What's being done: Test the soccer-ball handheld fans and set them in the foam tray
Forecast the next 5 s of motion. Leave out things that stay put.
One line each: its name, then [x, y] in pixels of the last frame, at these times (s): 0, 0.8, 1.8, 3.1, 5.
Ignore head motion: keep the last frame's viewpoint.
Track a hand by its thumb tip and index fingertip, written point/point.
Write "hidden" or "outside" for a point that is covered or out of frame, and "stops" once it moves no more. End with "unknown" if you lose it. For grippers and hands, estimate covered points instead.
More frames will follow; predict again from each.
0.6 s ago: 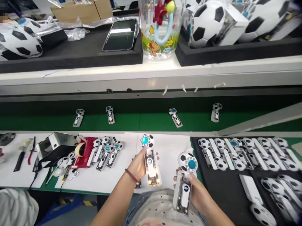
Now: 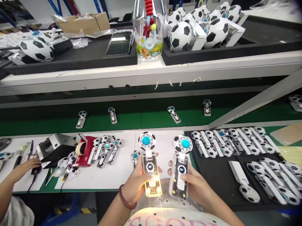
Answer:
soccer-ball handheld fan: [150, 164] [154, 174] [154, 181] [148, 186] [132, 162]
soccer-ball handheld fan: [181, 166] [191, 184] [186, 186] [196, 191] [210, 160]
left hand: [154, 173]/[153, 154] [161, 189]/[154, 156] [159, 207]/[153, 162] [152, 209]/[148, 165] [132, 170]/[131, 149]
right hand: [180, 174]/[174, 162] [194, 202]/[182, 176] [189, 213]/[177, 163] [202, 214]/[186, 176] [199, 152]/[196, 150]

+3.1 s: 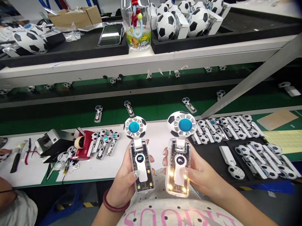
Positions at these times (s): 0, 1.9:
soccer-ball handheld fan: [139, 155] [126, 140]
soccer-ball handheld fan: [180, 156] [199, 141]
left hand: [142, 168]/[140, 141] [126, 145]/[126, 131]
right hand: [182, 168]/[172, 147] [189, 135]/[187, 135]

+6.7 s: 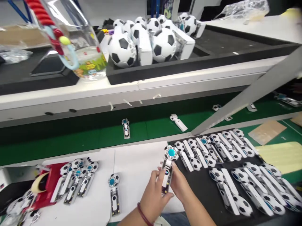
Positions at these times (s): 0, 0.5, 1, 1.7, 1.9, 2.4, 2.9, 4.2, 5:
soccer-ball handheld fan: [168, 167] [151, 131] [146, 137] hidden hidden hidden hidden hidden hidden
soccer-ball handheld fan: [126, 128] [131, 127] [131, 143] outside outside outside outside outside outside
left hand: [167, 194]/[165, 169] [133, 126]/[131, 126] [128, 139]/[136, 138] outside/[129, 206] outside/[125, 211] outside outside outside outside
right hand: [172, 163]/[164, 161] [171, 157]/[164, 160] [171, 169]/[164, 165] outside/[161, 208] outside/[159, 217] outside outside outside outside

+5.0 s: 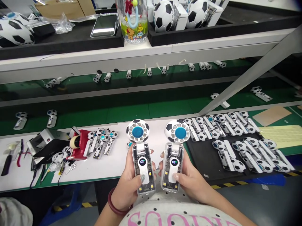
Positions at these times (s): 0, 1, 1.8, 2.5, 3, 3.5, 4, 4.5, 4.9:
soccer-ball handheld fan: [174, 156] hidden [155, 116] [155, 92] stops
soccer-ball handheld fan: [142, 157] hidden [130, 149] [136, 125] [135, 128] [134, 129] [133, 128] [142, 132] [153, 141]

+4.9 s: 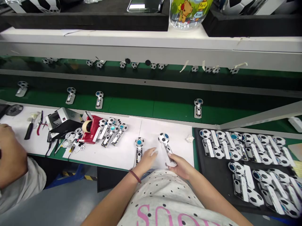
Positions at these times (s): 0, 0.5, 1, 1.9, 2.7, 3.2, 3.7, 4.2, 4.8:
soccer-ball handheld fan: [139, 151] [145, 145] [156, 133] [163, 146] [163, 143] [161, 144] [161, 145] [163, 145] [164, 144]
soccer-ball handheld fan: [167, 149] [173, 120] [188, 135] [197, 153] [205, 143] [203, 148] [206, 151] [208, 154] [204, 150]
left hand: [157, 153]/[156, 148] [150, 148]/[149, 147] [161, 145]/[159, 136] [166, 161]/[163, 136] [166, 154]/[156, 132] [162, 155]/[156, 132] [161, 157]/[159, 137] [162, 156]/[161, 141] [162, 153]/[163, 143]
right hand: [167, 156]/[166, 157] [172, 132]/[172, 127] [182, 154]/[179, 136] [194, 168]/[185, 138] [187, 164]/[180, 136] [185, 166]/[181, 135] [188, 168]/[180, 139] [189, 167]/[179, 140] [183, 166]/[179, 140]

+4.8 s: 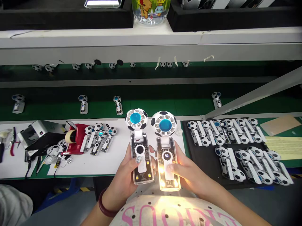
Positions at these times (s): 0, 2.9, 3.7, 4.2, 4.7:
soccer-ball handheld fan: [140, 148] [162, 91] stops
soccer-ball handheld fan: [118, 105] [140, 102] [154, 124] [159, 125] hidden
soccer-ball handheld fan: [84, 104] [84, 104] [84, 104] [113, 92] [119, 71]
left hand: [143, 155]/[144, 145] [147, 106]/[143, 104] [156, 145]/[160, 135] [119, 104]/[117, 103] [135, 110]/[135, 111]
right hand: [165, 164]/[161, 138] [190, 106]/[191, 106] [155, 115]/[155, 118] [159, 117]/[157, 119] unknown

